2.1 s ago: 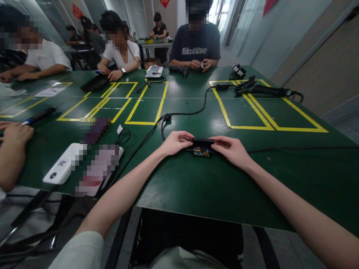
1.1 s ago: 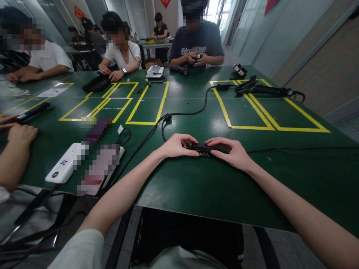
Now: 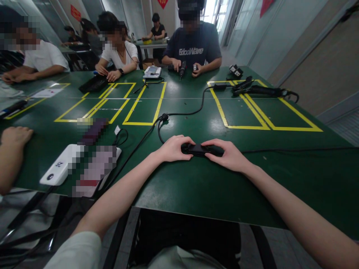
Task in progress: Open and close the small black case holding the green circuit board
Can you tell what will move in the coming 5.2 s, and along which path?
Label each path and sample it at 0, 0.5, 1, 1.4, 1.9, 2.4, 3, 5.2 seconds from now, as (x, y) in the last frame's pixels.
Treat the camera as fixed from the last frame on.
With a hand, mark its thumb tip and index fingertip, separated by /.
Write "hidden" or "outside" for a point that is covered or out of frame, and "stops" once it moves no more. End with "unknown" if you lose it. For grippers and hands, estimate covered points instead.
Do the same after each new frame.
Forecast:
left hand: (191, 156)/(194, 147) (191, 153)/(197, 146) (194, 156)/(195, 150) (197, 156)/(196, 147) (199, 150)/(191, 152) (197, 153)/(190, 151) (198, 150)/(192, 152) (199, 157)/(199, 154)
right hand: (206, 154)/(201, 148) (204, 155)/(198, 147) (201, 156)/(197, 151) (201, 156)/(197, 148) (202, 156)/(195, 144) (200, 153)/(196, 150) (200, 153)/(193, 147) unknown

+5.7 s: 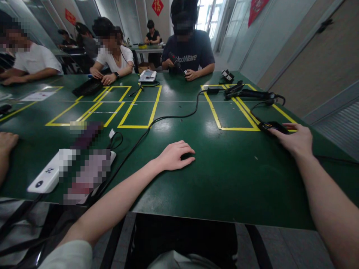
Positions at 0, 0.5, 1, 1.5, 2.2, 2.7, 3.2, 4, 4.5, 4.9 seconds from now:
black plastic case lid: (275, 125) (269, 125) (194, 153) (192, 147) (190, 139) stops
black plastic case base: (270, 131) (265, 130) (197, 164) (191, 157) stops
green circuit board with black cord: (269, 127) (267, 127) (195, 158) (193, 152) (191, 154) (191, 152) (189, 149) (189, 147) (191, 150) (190, 153)
left hand: (194, 159)/(195, 157) (194, 159)/(194, 157) (194, 162)/(195, 151) (191, 163)/(191, 151) (189, 160)/(189, 148) (182, 152)/(185, 148) (181, 147)/(184, 145) (182, 146)/(182, 145) (180, 149)/(180, 150) (177, 154)/(177, 154)
right hand: (269, 131)/(279, 125) (266, 130)/(272, 128) (198, 164)/(192, 158) (197, 156)/(193, 149) (195, 159)/(190, 148) (193, 155)/(190, 149) (195, 154)/(191, 144) (201, 147)/(200, 149) (202, 148)/(201, 150) (201, 152)/(200, 154)

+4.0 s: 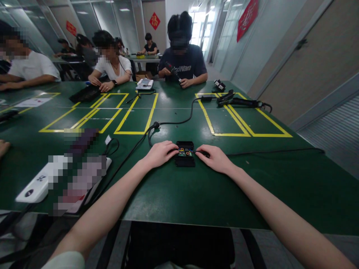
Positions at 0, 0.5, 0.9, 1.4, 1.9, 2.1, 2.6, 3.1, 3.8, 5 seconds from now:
black plastic case lid: (185, 144) (185, 144) (185, 144) (185, 144) (185, 144) (185, 144) (185, 144) (185, 144) (187, 152) (186, 156)
left hand: (177, 151)/(178, 150) (176, 154)/(176, 156) (173, 159)/(173, 159) (173, 160)/(172, 160) (174, 155)/(172, 160) (174, 157)/(173, 159) (177, 156)/(173, 159) (177, 155)/(179, 144) (178, 155)/(186, 149) (182, 163)/(185, 155)
right hand: (196, 153)/(195, 154) (197, 153)/(196, 155) (196, 157)/(196, 159) (195, 159)/(194, 159) (194, 154)/(199, 161) (193, 156)/(198, 162) (193, 155)/(196, 161) (195, 148)/(195, 147) (193, 153)/(191, 150) (192, 164)/(189, 156)

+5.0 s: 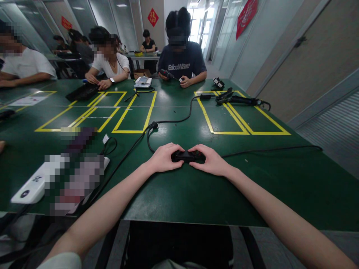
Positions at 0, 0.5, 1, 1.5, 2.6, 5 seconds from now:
black plastic case lid: (185, 155) (187, 156) (187, 154) (186, 154) (187, 154) (262, 131)
black plastic case base: (185, 160) (187, 160) (187, 158) (186, 158) (187, 160) (260, 134)
left hand: (181, 162)/(184, 154) (183, 160)/(185, 152) (184, 158)/(188, 149) (183, 158)/(188, 147) (186, 158)/(185, 151) unknown
right hand: (191, 163)/(188, 154) (188, 161)/(184, 154) (191, 158)/(184, 150) (191, 158)/(183, 151) (189, 163)/(186, 156) (259, 133)/(268, 131)

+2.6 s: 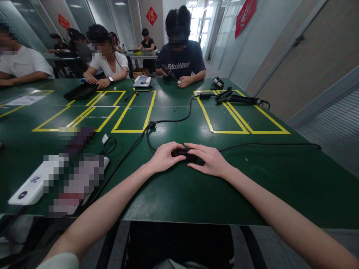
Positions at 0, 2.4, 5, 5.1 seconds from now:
black plastic case lid: (187, 153) (261, 130) (239, 131) (226, 132)
black plastic case base: (187, 159) (260, 133) (238, 136) (225, 138)
green circuit board with black cord: hidden hidden (240, 133) (225, 134)
right hand: (189, 162)/(186, 155) (259, 132)/(267, 130) (238, 135)/(242, 132) (225, 137)/(228, 133)

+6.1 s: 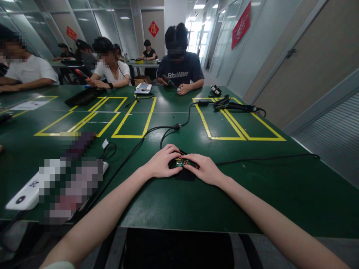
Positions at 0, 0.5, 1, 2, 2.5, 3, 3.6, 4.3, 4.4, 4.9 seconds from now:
left hand: (180, 167)/(183, 159) (177, 165)/(178, 162) (177, 164)/(177, 162) (173, 160)/(176, 157) (172, 161)/(176, 157) (172, 160)/(172, 156) (172, 157)/(171, 158) (174, 164)/(171, 164) (175, 164)/(171, 163) (172, 163)/(170, 163)
right hand: (185, 165)/(179, 159) (183, 166)/(184, 162) (184, 169)/(186, 159) (184, 163)/(180, 158) (183, 162)/(181, 157) (191, 158)/(190, 156) (192, 157)/(190, 158) (193, 162)/(191, 163) stops

